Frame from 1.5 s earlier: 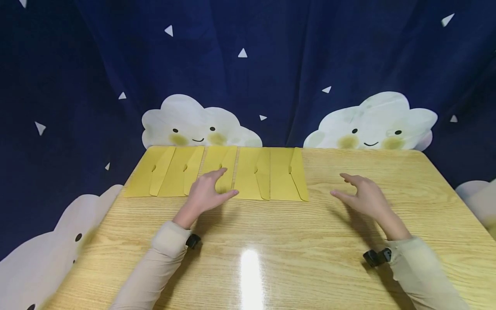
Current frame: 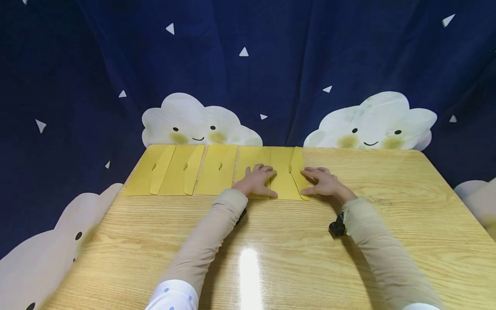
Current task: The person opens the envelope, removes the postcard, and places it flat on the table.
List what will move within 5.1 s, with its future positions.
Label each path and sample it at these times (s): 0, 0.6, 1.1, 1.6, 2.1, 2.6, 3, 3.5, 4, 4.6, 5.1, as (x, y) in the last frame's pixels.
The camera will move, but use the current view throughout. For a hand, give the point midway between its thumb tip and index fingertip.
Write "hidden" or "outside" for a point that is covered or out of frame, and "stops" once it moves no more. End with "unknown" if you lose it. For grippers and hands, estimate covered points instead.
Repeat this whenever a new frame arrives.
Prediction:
yellow envelope: (289, 171) (291, 174) (292, 180) (294, 186) (296, 192) (298, 200) (299, 205) (299, 213) (300, 220) (301, 227) (301, 229)
right hand: (303, 181) (305, 185) (308, 191) (310, 199) (313, 206) (315, 213) (315, 220) (316, 228) (317, 235) (318, 244) (316, 228)

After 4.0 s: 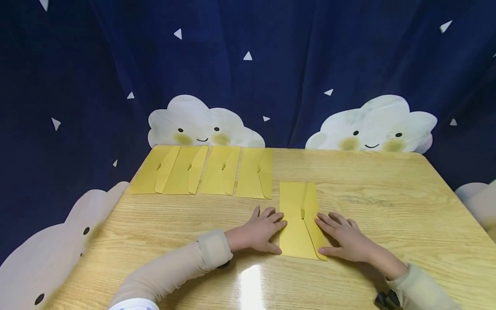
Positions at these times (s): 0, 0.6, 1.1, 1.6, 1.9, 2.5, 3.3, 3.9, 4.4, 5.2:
yellow envelope: (301, 218) (301, 225) stops

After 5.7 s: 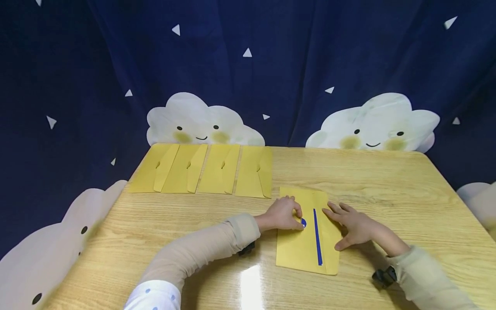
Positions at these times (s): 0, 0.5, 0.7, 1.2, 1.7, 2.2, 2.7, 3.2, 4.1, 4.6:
left hand: (305, 225) (304, 219) (307, 213) (314, 210) (315, 210) (321, 217) stops

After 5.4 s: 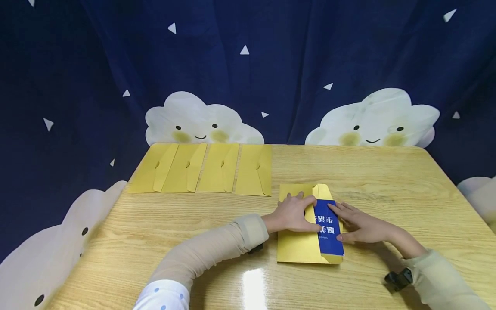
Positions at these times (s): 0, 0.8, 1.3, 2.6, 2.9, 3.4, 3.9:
blue postcard with white text: (328, 226) (333, 227) (338, 227) (352, 215) (356, 214) (362, 212) (371, 211)
left hand: (320, 216) (321, 217) (321, 219) (322, 219) (323, 219) (323, 220) (311, 232)
right hand: (334, 221) (343, 220) (349, 219) (365, 206) (368, 207) (374, 206) (387, 205)

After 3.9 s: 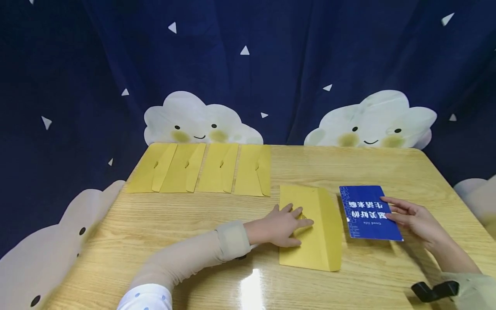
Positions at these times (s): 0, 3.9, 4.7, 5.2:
yellow envelope: (305, 225) (349, 182) (351, 179) (358, 176)
blue postcard with white text: (369, 212) (411, 186) (409, 183) (414, 178)
left hand: (310, 233) (350, 205) (353, 202) unknown
right hand: (385, 206) (429, 182) (409, 194) (413, 186)

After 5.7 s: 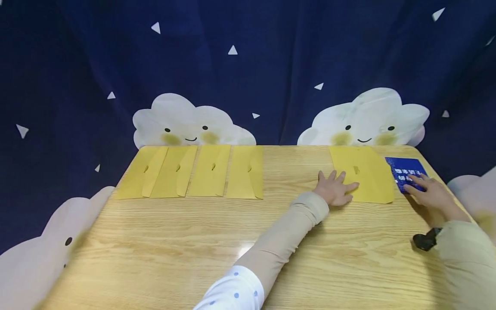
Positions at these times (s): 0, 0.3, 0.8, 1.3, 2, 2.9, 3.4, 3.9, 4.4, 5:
left hand: (359, 190) (355, 191) (344, 192) (328, 198) (296, 207) (254, 199) (242, 182) stops
right hand: (409, 179) (406, 178) (396, 183) (383, 191) (359, 201) (315, 200) (288, 184) (269, 177) (261, 178) (259, 181)

